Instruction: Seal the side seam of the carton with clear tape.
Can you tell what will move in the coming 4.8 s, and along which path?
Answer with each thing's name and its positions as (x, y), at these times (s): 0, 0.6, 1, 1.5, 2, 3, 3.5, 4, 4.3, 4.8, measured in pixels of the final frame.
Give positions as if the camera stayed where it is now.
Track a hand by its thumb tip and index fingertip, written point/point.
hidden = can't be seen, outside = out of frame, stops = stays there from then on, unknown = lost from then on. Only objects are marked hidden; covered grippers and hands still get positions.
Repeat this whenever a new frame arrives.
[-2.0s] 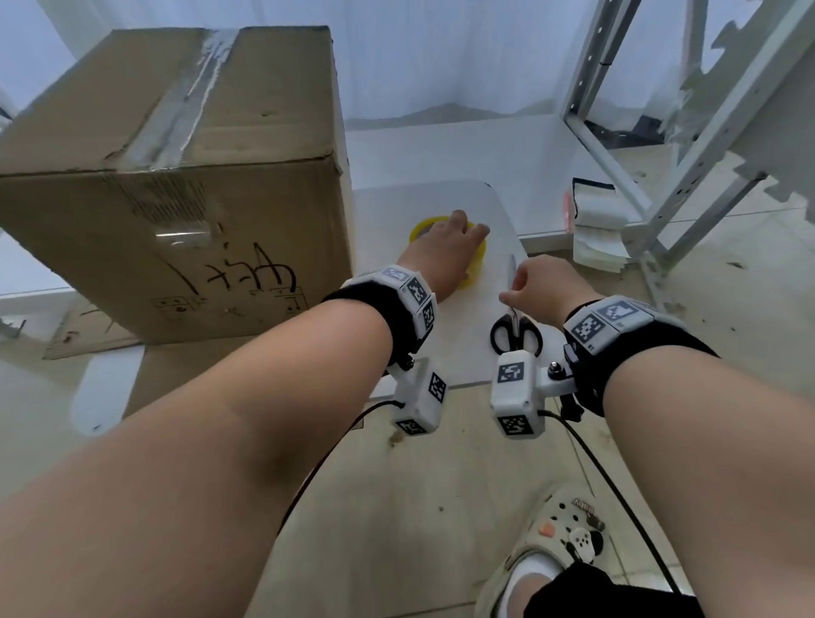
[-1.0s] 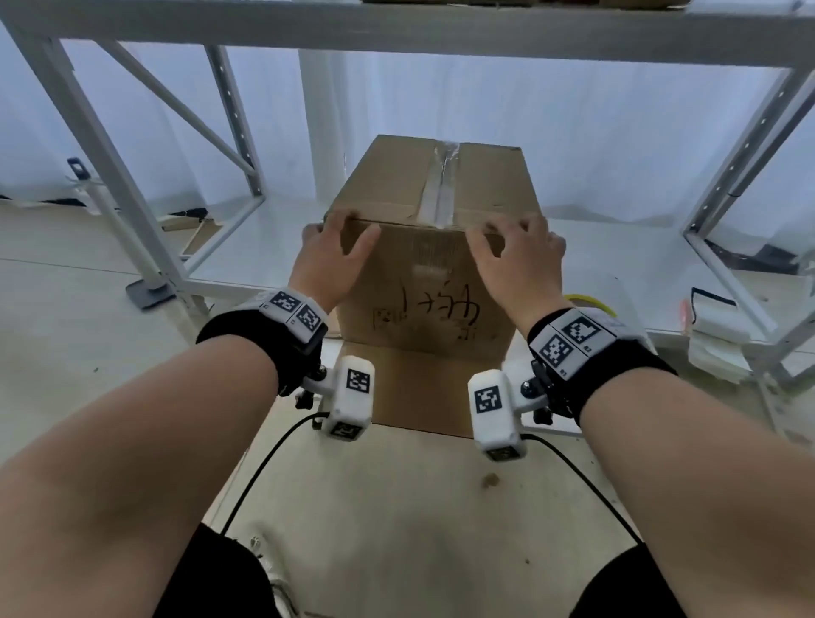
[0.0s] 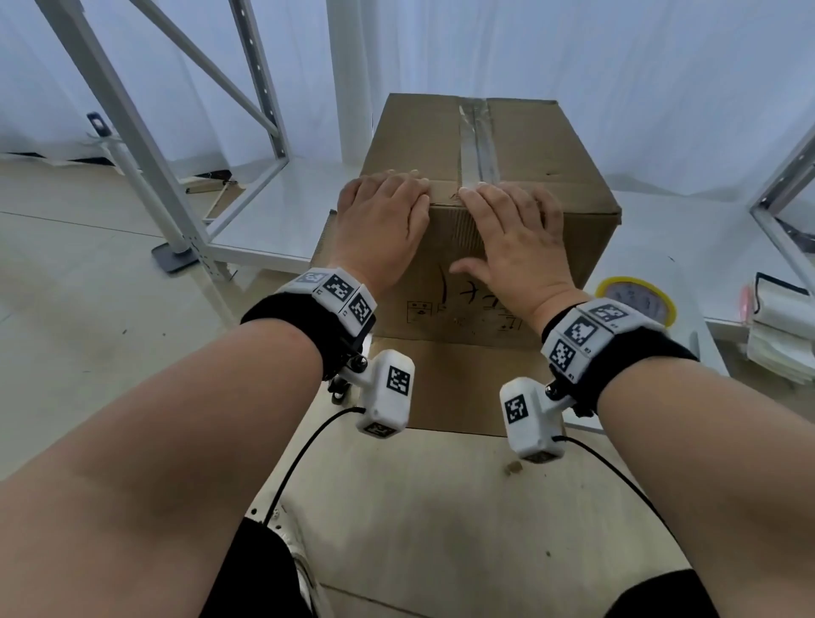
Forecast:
brown cardboard carton: (471, 236) (477, 232) (477, 231) (473, 225) (475, 221) (488, 232) (497, 214) (482, 181) (462, 215) (457, 198)
left hand: (422, 197)/(425, 186) (470, 223)/(474, 186) (494, 252)/(497, 161) (410, 178)/(398, 158) (346, 212)/(366, 245) (379, 312)/(383, 222) (388, 306)/(389, 201) (358, 283)/(354, 219) (365, 293)/(339, 236) (357, 287)/(345, 269)
right hand: (452, 258)/(468, 199) (486, 233)/(518, 169) (509, 243)/(522, 180) (575, 192)/(601, 176) (553, 206)/(575, 217) (538, 292)/(542, 280) (568, 237)/(573, 250) (552, 236)/(566, 251) (507, 264)/(530, 274) (524, 288)/(544, 277)

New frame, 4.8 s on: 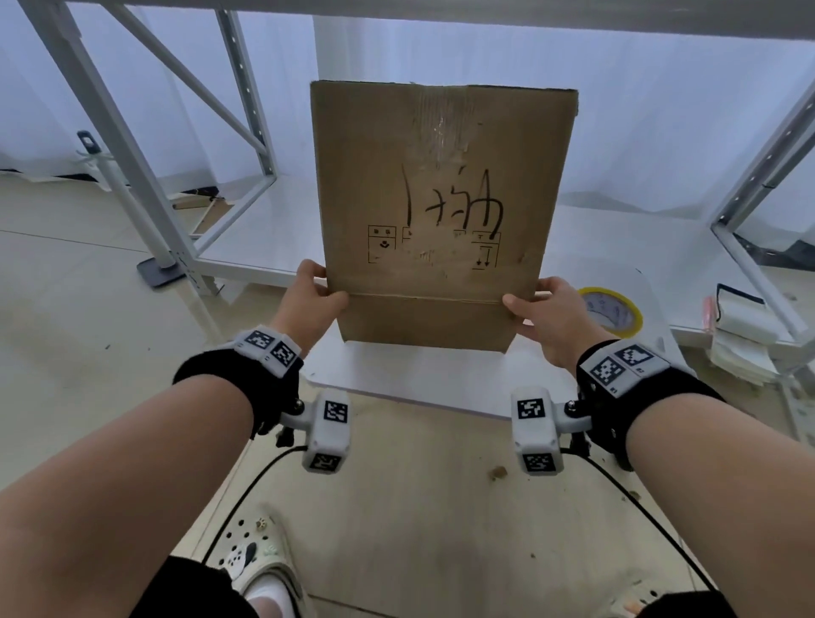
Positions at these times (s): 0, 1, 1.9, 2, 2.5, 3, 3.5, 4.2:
brown cardboard carton: (439, 214) (440, 238) (445, 237) (442, 234) (457, 231) stops
yellowish roll of clear tape: (606, 312) (606, 312) (606, 312) (606, 312) (604, 312) (655, 178) (485, 232) (437, 266)
left hand: (347, 297)/(335, 280) (343, 189)/(322, 209) (458, 278)/(462, 189) (460, 280)/(462, 197) (515, 259)/(476, 207) (525, 251)/(496, 197) (463, 139)/(484, 189) (448, 192)/(434, 229)
right hand: (502, 297)/(520, 287) (559, 208)/(558, 236) (522, 221)/(504, 216) (535, 221)/(521, 208) (592, 336)/(588, 323) (638, 199)/(636, 189) (503, 156)/(482, 189) (488, 238)/(477, 262)

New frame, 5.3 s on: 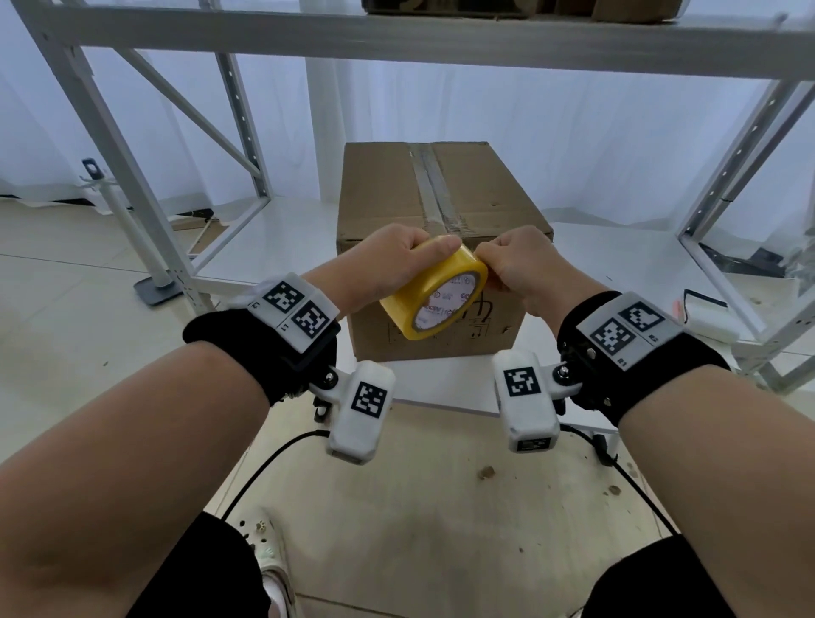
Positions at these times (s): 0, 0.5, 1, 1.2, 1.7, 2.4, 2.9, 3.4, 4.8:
yellowish roll of clear tape: (434, 293) (426, 323) (451, 325) (436, 343) (431, 354) (437, 317) (444, 267) (435, 208) (421, 180)
left hand: (458, 232)/(436, 269) (463, 296)/(431, 314) (462, 314)/(451, 320) (455, 316)/(441, 335) (461, 277)/(453, 275) (431, 201)/(413, 216) (339, 202)/(339, 224) (286, 192)/(287, 208) (285, 204)/(278, 218)
right hand: (479, 256)/(489, 271) (468, 228)/(471, 231) (494, 246)/(490, 251) (477, 240)/(475, 244) (445, 261)/(440, 266) (434, 274)/(432, 274) (405, 204)/(436, 213) (397, 166)/(418, 167) (373, 186)/(384, 180)

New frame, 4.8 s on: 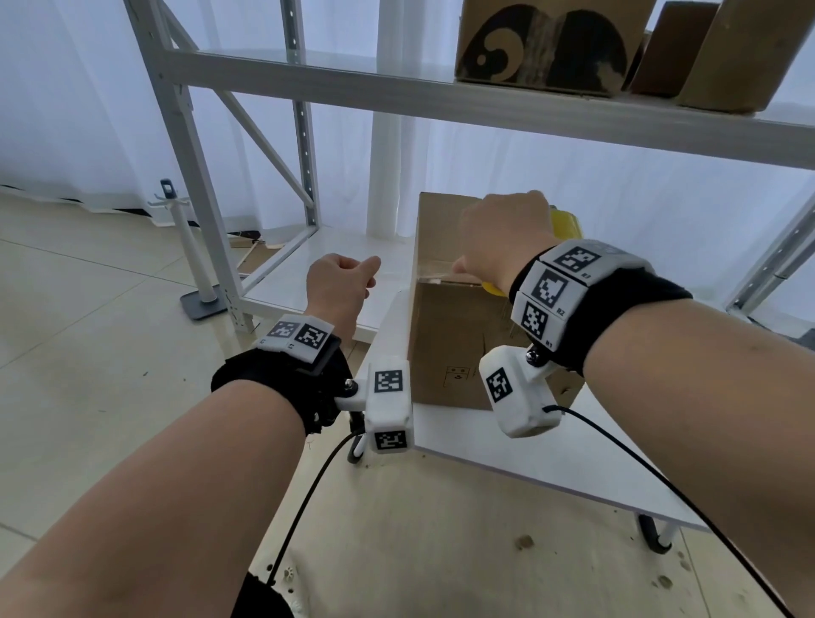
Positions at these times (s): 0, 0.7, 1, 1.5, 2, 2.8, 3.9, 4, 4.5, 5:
yellowish roll of clear tape: (532, 252) (518, 279) (559, 328) (586, 369) (648, 436) (550, 329) (523, 293) (522, 292) (515, 294) (519, 308)
left hand: (376, 253)/(368, 266) (376, 236)/(374, 249) (427, 243)/(415, 262) (469, 274)/(452, 290) (476, 327)/(463, 349) (407, 292)/(395, 307) (375, 321)/(370, 331) (377, 321)/(371, 332) (393, 343)/(387, 356) (406, 354)/(404, 365)
right hand: (465, 245)/(478, 241) (486, 227)/(502, 236) (528, 246)/(567, 239) (595, 278)/(598, 304) (612, 339)/(654, 345) (493, 279)/(538, 289) (456, 299)/(467, 311) (456, 301)/(464, 310) (453, 303)/(465, 312) (476, 252)/(502, 237)

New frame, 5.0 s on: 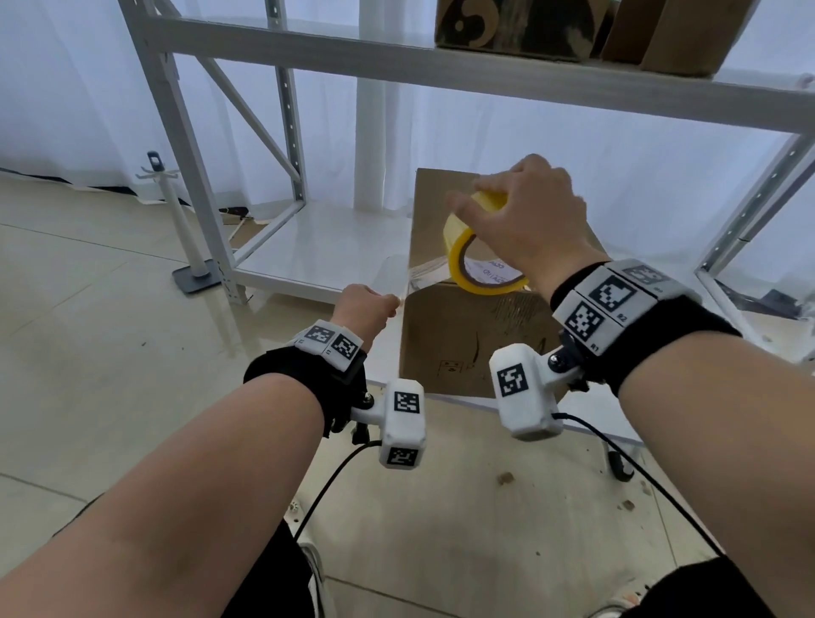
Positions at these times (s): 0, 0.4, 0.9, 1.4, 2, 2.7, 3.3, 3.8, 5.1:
yellowish roll of clear tape: (489, 245) (492, 241) (497, 238) (512, 220) (509, 215) (510, 215) (509, 220) (509, 202) (527, 223)
left hand: (393, 298)/(391, 306) (403, 312)/(395, 326) (398, 311)/(433, 285) (431, 338)/(414, 292) (417, 270)/(426, 222) (437, 295)/(440, 230) (440, 274)/(434, 227) (443, 270)/(437, 233) (439, 260)/(438, 258)
right hand: (450, 193)/(474, 184) (469, 190)/(500, 186) (501, 243)/(523, 225) (528, 223)/(525, 226) (523, 218)/(527, 205) (527, 204)/(530, 197) (521, 214)/(532, 174) (518, 180)/(525, 169) (556, 210)/(557, 204)

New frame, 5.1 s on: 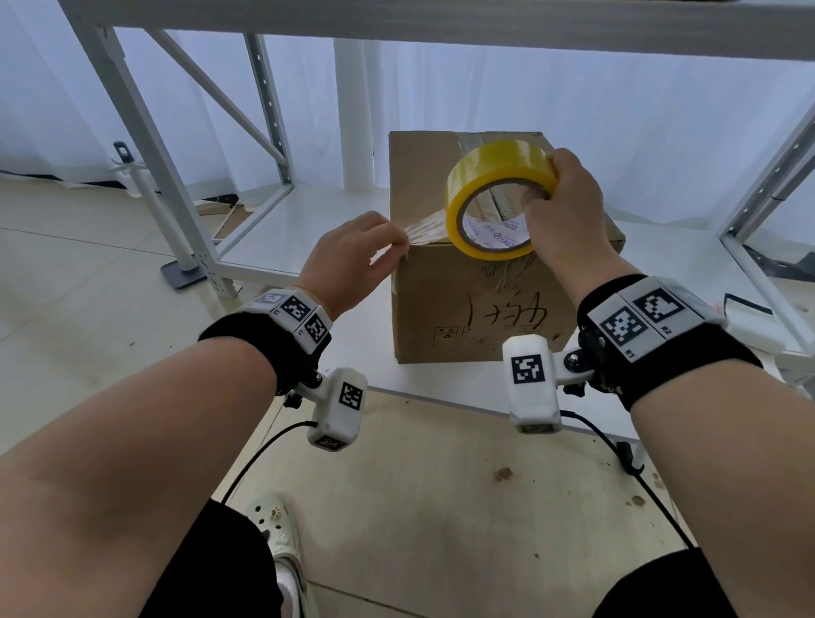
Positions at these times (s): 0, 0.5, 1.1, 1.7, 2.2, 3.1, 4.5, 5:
brown cardboard carton: (486, 261) (486, 261) (486, 261) (486, 261) (486, 261) (471, 251) (483, 245) (474, 247)
yellowish roll of clear tape: (500, 200) (482, 207) (487, 204) (524, 209) (511, 212) (500, 199) (538, 197) (512, 187)
left hand: (400, 249)/(401, 246) (406, 255)/(415, 231) (407, 248)/(421, 217) (407, 246)/(422, 214) (429, 265)/(439, 216) (415, 245)/(430, 208) (445, 264)/(438, 206) (425, 262)/(427, 204)
right hand: (534, 182)/(535, 175) (507, 204)/(484, 138) (439, 166)/(491, 141) (469, 186)/(521, 159) (458, 194)/(496, 155) (464, 153)/(503, 160) (490, 155)/(531, 151) (480, 129)/(522, 148)

